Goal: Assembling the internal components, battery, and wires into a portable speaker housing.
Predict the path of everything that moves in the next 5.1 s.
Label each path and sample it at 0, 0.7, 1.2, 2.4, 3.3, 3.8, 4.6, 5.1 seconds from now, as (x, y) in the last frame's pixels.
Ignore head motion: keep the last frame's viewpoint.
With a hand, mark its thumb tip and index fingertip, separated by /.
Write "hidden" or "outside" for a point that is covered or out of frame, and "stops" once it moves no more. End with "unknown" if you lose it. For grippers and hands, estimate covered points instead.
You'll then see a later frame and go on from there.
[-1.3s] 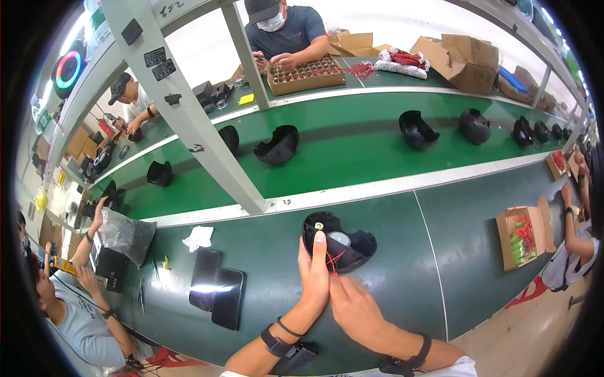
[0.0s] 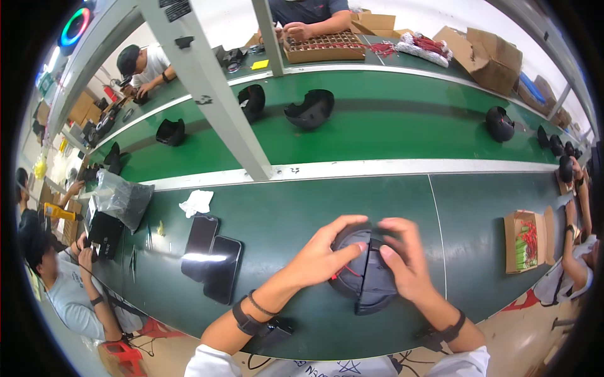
black housing half with speaker, battery and red wires: (347, 264) (352, 273) (353, 273) (391, 177) (384, 104) (411, 114) (403, 150) (340, 235)
plain black housing half shell: (378, 275) (386, 253) (382, 239) (418, 175) (416, 117) (440, 124) (431, 154) (382, 237)
left hand: (362, 244)/(364, 221) (358, 263)/(374, 235) (357, 259)/(370, 240) (386, 133)/(401, 140) (388, 117)/(383, 97) (404, 114)/(400, 100) (400, 139)/(394, 125) (330, 230)/(339, 197)
right hand: (379, 254)/(386, 225) (387, 250)/(385, 245) (387, 262)/(382, 247) (429, 136)/(417, 141) (427, 94)/(415, 103) (446, 105)/(437, 110) (439, 129)/(426, 133) (388, 214)/(381, 210)

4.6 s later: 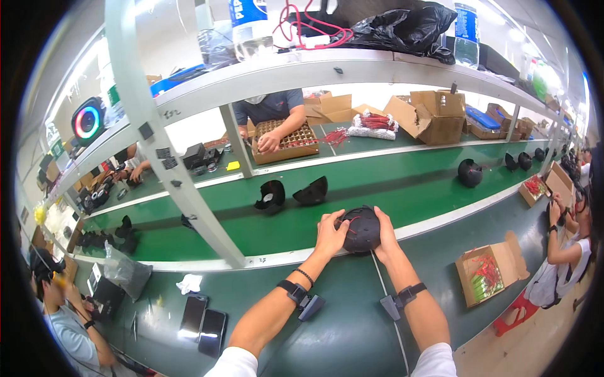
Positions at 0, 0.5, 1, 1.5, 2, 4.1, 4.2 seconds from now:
black housing half with speaker, battery and red wires: (351, 230) (298, 303) (296, 308) (295, 307) (294, 305) (328, 205) (331, 205)
plain black housing half shell: (371, 230) (327, 302) (321, 304) (318, 303) (313, 300) (343, 205) (345, 205)
black housing half with silver speaker driver: (271, 196) (271, 196) (271, 196) (271, 196) (271, 196) (315, 183) (316, 182)
left hand: (347, 222)/(342, 210) (290, 300)/(294, 276) (297, 311)/(295, 291) (302, 308)/(300, 290) (295, 308)/(303, 291) (314, 188)/(315, 189) (313, 189)/(313, 189)
right hand: (377, 206)/(370, 211) (335, 284)/(333, 281) (326, 298)/(323, 286) (319, 309)/(322, 292) (328, 304)/(324, 293) (329, 227)/(356, 188) (328, 227)/(356, 187)

